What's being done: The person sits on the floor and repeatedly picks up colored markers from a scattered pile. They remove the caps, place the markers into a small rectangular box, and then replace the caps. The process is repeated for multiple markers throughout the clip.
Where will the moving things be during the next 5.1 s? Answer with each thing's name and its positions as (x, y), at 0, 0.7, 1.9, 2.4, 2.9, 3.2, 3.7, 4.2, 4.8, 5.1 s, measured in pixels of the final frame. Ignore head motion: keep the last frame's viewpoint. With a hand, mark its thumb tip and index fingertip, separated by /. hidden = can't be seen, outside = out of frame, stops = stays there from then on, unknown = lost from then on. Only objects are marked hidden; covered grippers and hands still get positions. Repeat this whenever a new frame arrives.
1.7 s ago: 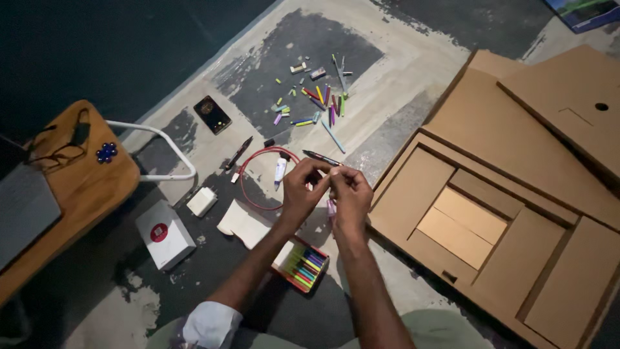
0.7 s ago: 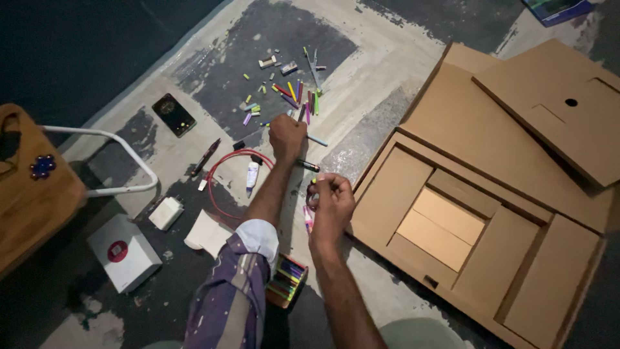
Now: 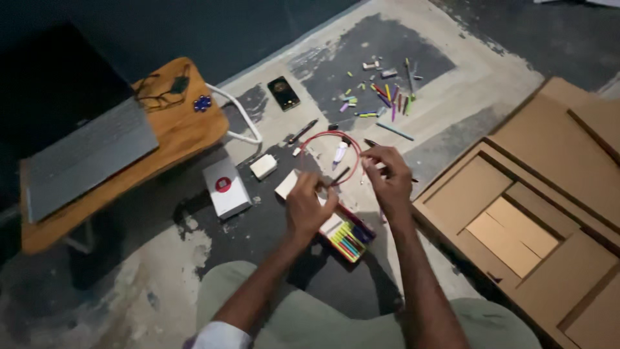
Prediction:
dark brown marker: (339, 176) (290, 191) (295, 182) (308, 184) (308, 185) (308, 185) (309, 185) (310, 187) stops
yellow-green marker cap: (369, 167) (322, 180) (325, 187) (351, 177) (340, 181) (338, 182) (336, 184) (335, 185) (321, 179) (325, 180)
left hand: (332, 191)/(325, 186) (305, 201)/(298, 197) (310, 189)/(309, 186) (314, 190)/(311, 184) (315, 192)/(312, 184) (317, 192)/(314, 185) (318, 193)/(315, 186) (320, 195)/(318, 188) (319, 197)/(323, 194) (322, 198)/(326, 195)
right hand: (367, 162)/(365, 156) (325, 183)/(321, 175) (330, 188)/(326, 184) (351, 181)/(349, 174) (341, 184)/(338, 178) (338, 186)/(335, 180) (336, 188)/(334, 183) (335, 189)/(332, 182) (314, 222)/(330, 163) (316, 219)/(325, 170)

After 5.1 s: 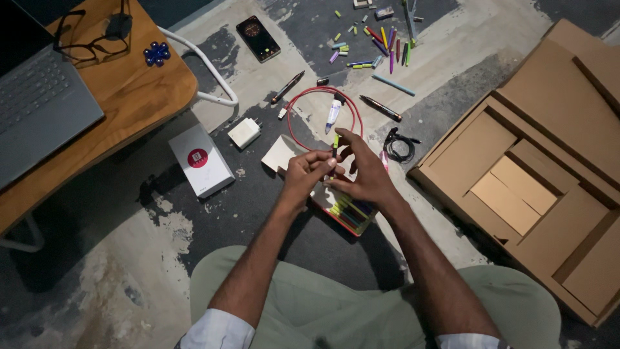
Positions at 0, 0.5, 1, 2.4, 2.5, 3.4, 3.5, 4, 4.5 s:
yellow-green marker cap: (336, 141) (334, 142) (333, 141) (348, 194) (351, 196) hidden hidden hidden hidden
left hand: (333, 162)/(337, 157) (332, 161)/(335, 156) (331, 159)/(336, 156) (348, 195)/(346, 187) (351, 198)/(349, 191) (352, 199)/(350, 188) (355, 192)/(351, 184) (392, 92)/(386, 92) (405, 64)/(394, 59)
right hand: (328, 185)/(338, 129) (328, 184)/(335, 130) (330, 183)/(335, 129) (417, 174)/(429, 142) (411, 171)/(421, 140) (401, 159)/(406, 143) (408, 149)/(412, 137) (445, 113)/(441, 114) (439, 110)/(434, 112)

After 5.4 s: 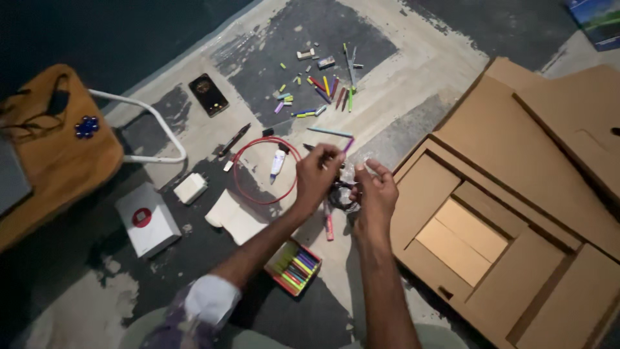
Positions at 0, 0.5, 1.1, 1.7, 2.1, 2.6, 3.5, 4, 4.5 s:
purple marker: (347, 147) (343, 176) (354, 163) (356, 161) (357, 161) (328, 185) (302, 209) stops
yellow-green marker cap: hidden hidden hidden hidden (308, 176) (273, 213) (268, 220) (272, 219) (274, 220)
left hand: (341, 157)/(337, 154) (324, 184)/(320, 177) (311, 122)/(309, 114) (305, 122)/(303, 115) (308, 178)/(307, 168) (272, 220)/(274, 209) (269, 227)/(274, 214) (270, 227)/(277, 214) (273, 229)/(279, 216)
right hand: (360, 165)/(367, 164) (345, 174)/(344, 173) (362, 168)/(364, 166) (363, 166)/(365, 164) (365, 163)/(361, 158) (326, 194)/(323, 185) (293, 213)/(295, 209) stops

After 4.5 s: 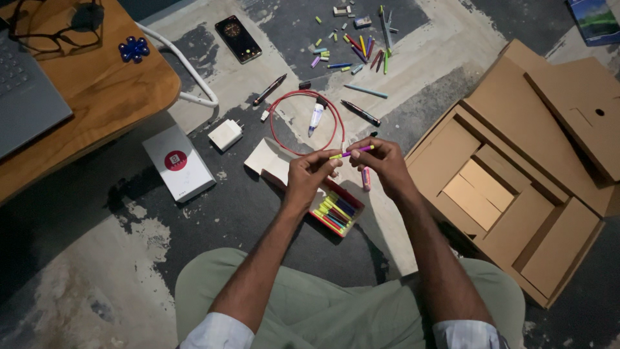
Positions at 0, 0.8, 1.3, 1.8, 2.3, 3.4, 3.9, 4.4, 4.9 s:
purple marker: (356, 151) (355, 155) (345, 179) (362, 256) (352, 257) (345, 206) (346, 199) (344, 201) (356, 190)
yellow-green marker cap: (336, 156) (337, 160) (335, 175) (350, 247) (338, 246) (329, 199) (333, 192) (326, 193) hidden
left hand: (337, 163)/(339, 153) (335, 164)/(339, 159) (337, 175)/(340, 167) (353, 256)/(354, 248) (338, 251)/(340, 245) (326, 202)/(328, 197) (332, 195)/(330, 189) (335, 195)/(334, 187) (329, 198)/(332, 196)
right hand: (354, 153)/(352, 151) (352, 158)/(348, 155) (347, 185)/(342, 181) (370, 263)/(364, 256) (361, 267)/(356, 256) (355, 214)/(352, 206) (358, 201)/(356, 197) (350, 209)/(352, 202) (359, 199)/(363, 192)

